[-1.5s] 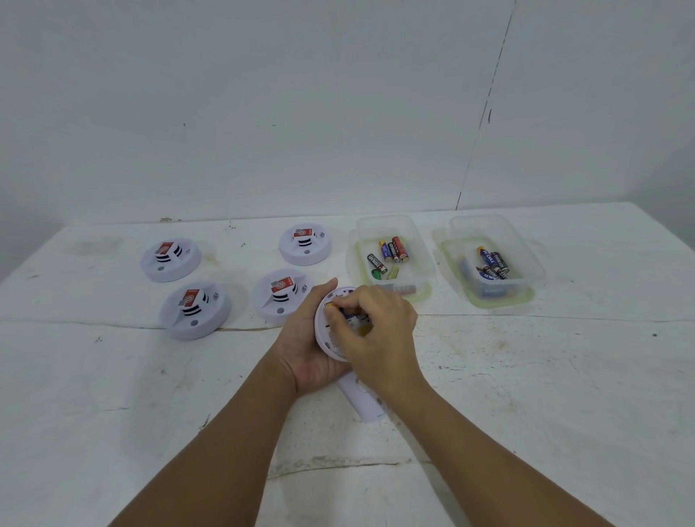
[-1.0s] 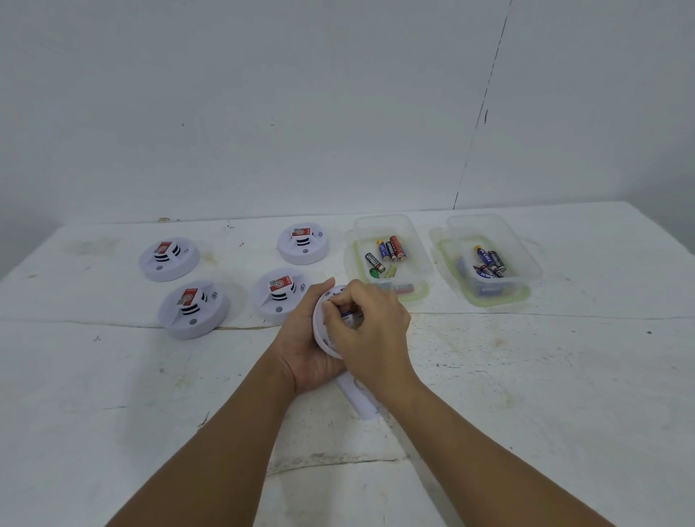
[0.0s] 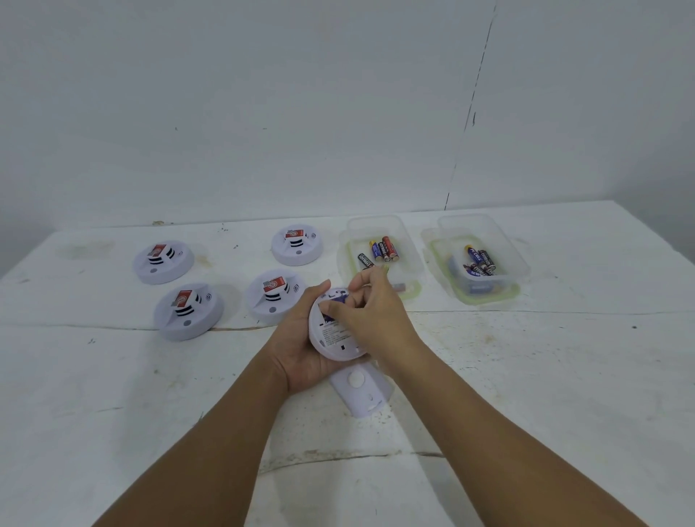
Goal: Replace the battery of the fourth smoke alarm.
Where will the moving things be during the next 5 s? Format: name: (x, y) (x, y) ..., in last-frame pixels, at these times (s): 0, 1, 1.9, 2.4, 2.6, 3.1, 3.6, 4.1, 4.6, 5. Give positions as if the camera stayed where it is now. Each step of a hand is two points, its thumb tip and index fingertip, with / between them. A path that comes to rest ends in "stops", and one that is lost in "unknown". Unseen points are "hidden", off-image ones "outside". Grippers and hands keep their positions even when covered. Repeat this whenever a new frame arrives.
white round smoke alarm: (338, 324) (311, 313) (285, 349) (285, 350) (286, 350) (287, 351) (288, 351) (310, 342) (333, 331) (328, 340)
white plastic mounting plate: (361, 388) (351, 360) (286, 355) (282, 353) (280, 354) (283, 354) (287, 356) (326, 344) hidden hidden
blue and yellow battery: (338, 303) (301, 296) hidden hidden hidden hidden hidden hidden hidden hidden
left hand: (337, 285)/(368, 298) (284, 276)/(318, 273) (265, 301)/(307, 304) (270, 306)/(308, 311) (270, 306)/(305, 309) (272, 306)/(308, 315) (274, 306)/(309, 312) (291, 291)/(318, 297) (307, 343)/(310, 330) (297, 344)/(316, 338)
right hand: (318, 302)/(345, 291) (331, 370)/(362, 343) (270, 368)/(292, 316) (268, 361)/(289, 315) (264, 355)/(293, 317) (267, 352)/(303, 321) (265, 355)/(301, 321) (295, 344)/(296, 314) (350, 327)/(354, 304) (350, 325)/(338, 304)

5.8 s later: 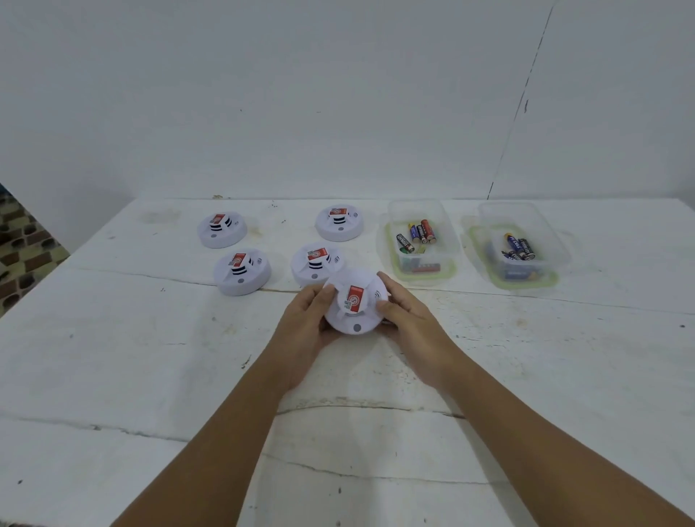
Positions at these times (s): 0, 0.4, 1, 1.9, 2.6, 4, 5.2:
right hand: (374, 306)/(373, 276) (363, 335)/(383, 275) (365, 336)/(388, 273) (366, 340)/(389, 275) (363, 339)/(387, 272) (360, 339)/(384, 272) (369, 335)/(383, 275)

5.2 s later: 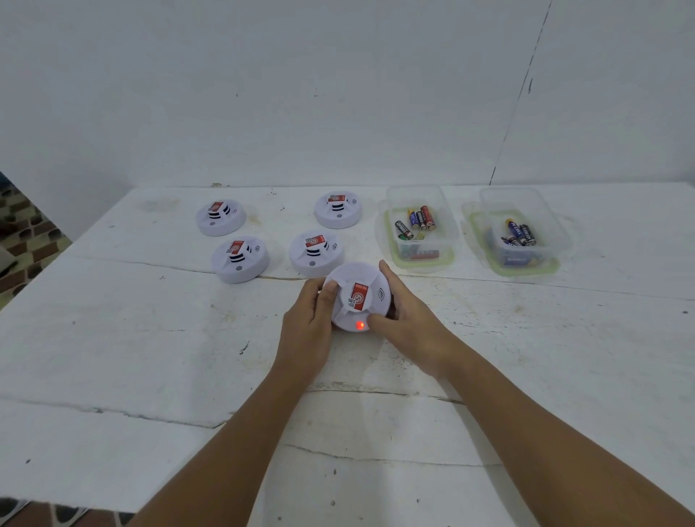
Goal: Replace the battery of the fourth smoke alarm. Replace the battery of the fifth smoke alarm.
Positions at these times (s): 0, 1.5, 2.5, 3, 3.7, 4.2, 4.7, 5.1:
white round smoke alarm: (357, 297) (357, 297) (357, 296) (310, 260) (279, 204) (279, 212) stops
white round smoke alarm: (338, 209) (338, 209) (338, 209) (338, 209) (338, 209) (333, 211) (320, 179) (312, 201)
left hand: (328, 282)/(342, 282) (329, 282)/(342, 282) (329, 280)/(343, 281) (289, 258)/(302, 256) (263, 206)/(262, 199) (258, 206)/(254, 203) (269, 189)/(266, 171) (311, 204)/(297, 197)
right hand: (366, 322)/(381, 262) (363, 323)/(380, 261) (363, 321)/(382, 261) (302, 296)/(333, 225) (321, 199)/(317, 189) (323, 224)/(325, 197) (302, 186)/(319, 161) (318, 162)/(324, 187)

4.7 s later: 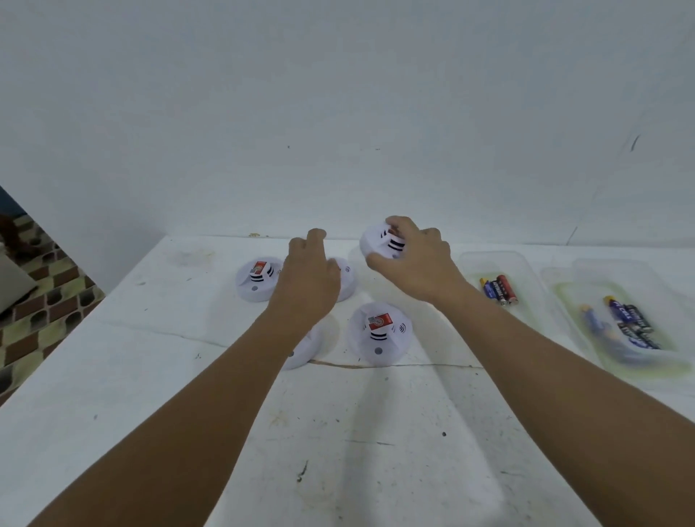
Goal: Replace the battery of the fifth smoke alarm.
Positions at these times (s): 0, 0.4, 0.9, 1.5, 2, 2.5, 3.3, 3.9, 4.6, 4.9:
white round smoke alarm: (384, 244) (391, 288) (458, 380) (460, 394) (444, 401) (444, 400) (448, 405) (436, 394) stops
white plastic mounting plate: hidden (411, 309) (504, 412) (518, 428) (508, 437) (511, 442) (512, 450) (603, 429) (635, 499) (635, 499)
black battery: hidden hidden hidden hidden hidden hidden hidden (432, 387) (441, 388) (447, 390)
left hand: (327, 258)/(322, 235) (396, 296)/(373, 282) (443, 354)/(466, 351) (453, 360)/(486, 363) (426, 347)/(490, 373) (433, 348)/(489, 375) (436, 357)/(493, 380) (417, 349)/(452, 357) (431, 356)/(467, 363) (431, 353)/(468, 364)
right hand: (368, 257)/(384, 224) (416, 254)/(407, 271) (492, 348)/(476, 359) (455, 417)/(479, 355) (440, 413)/(466, 362) (441, 425)/(468, 368) (447, 431)/(470, 378) (522, 400)/(542, 366) (439, 406)/(454, 373) (436, 404)/(457, 379)

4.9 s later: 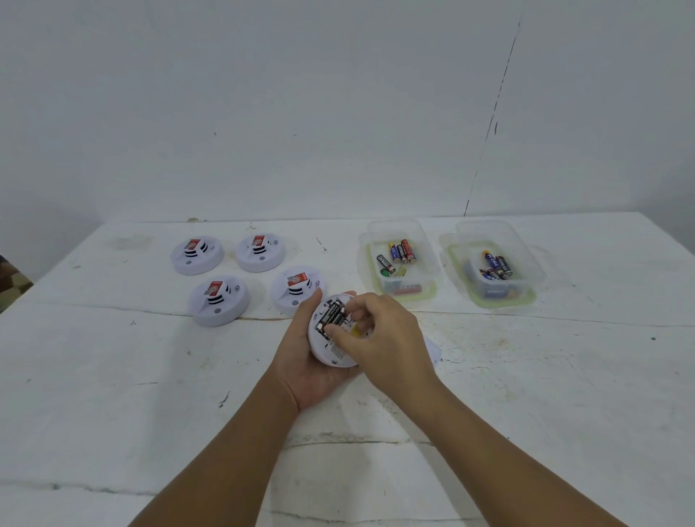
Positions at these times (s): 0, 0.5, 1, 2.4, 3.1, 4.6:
white round smoke alarm: (338, 330) (339, 330) (340, 330) (342, 330) (344, 327) (415, 283)
black battery: (337, 317) (343, 315) (357, 310) hidden (360, 315) (487, 268)
black battery: (328, 314) (328, 319) (329, 320) (333, 313) (344, 309) (487, 268)
left hand: (328, 293)/(360, 301) (328, 294)/(364, 303) (330, 294)/(364, 305) (331, 290)/(363, 301) (332, 289)/(364, 298) (400, 241)/(429, 255)
right hand: (328, 327)/(346, 309) (331, 316)/(347, 307) (338, 311)/(341, 308) (328, 318)/(347, 324) (348, 322)/(352, 318) (490, 255)/(514, 211)

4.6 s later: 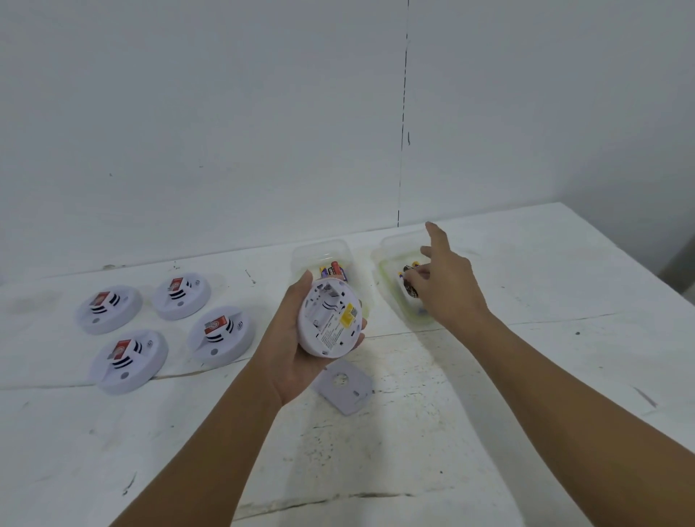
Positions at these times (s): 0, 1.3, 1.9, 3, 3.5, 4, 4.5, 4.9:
white round smoke alarm: (330, 317) (282, 343) (283, 343) (280, 354) (280, 353) stops
black and silver battery: hidden hidden (326, 261) (278, 345) stops
left hand: (308, 275)/(344, 284) (260, 307)/(295, 311) (260, 308)/(296, 311) (266, 318)/(304, 325) (265, 316)/(307, 324) (265, 314)/(308, 321) stops
right hand: (412, 271)/(430, 224) (340, 280)/(336, 274) (326, 271)/(330, 244) (268, 371)/(279, 327) (285, 348)/(276, 329) (292, 330)/(282, 320) (294, 341)/(288, 321) (284, 335)/(290, 325)

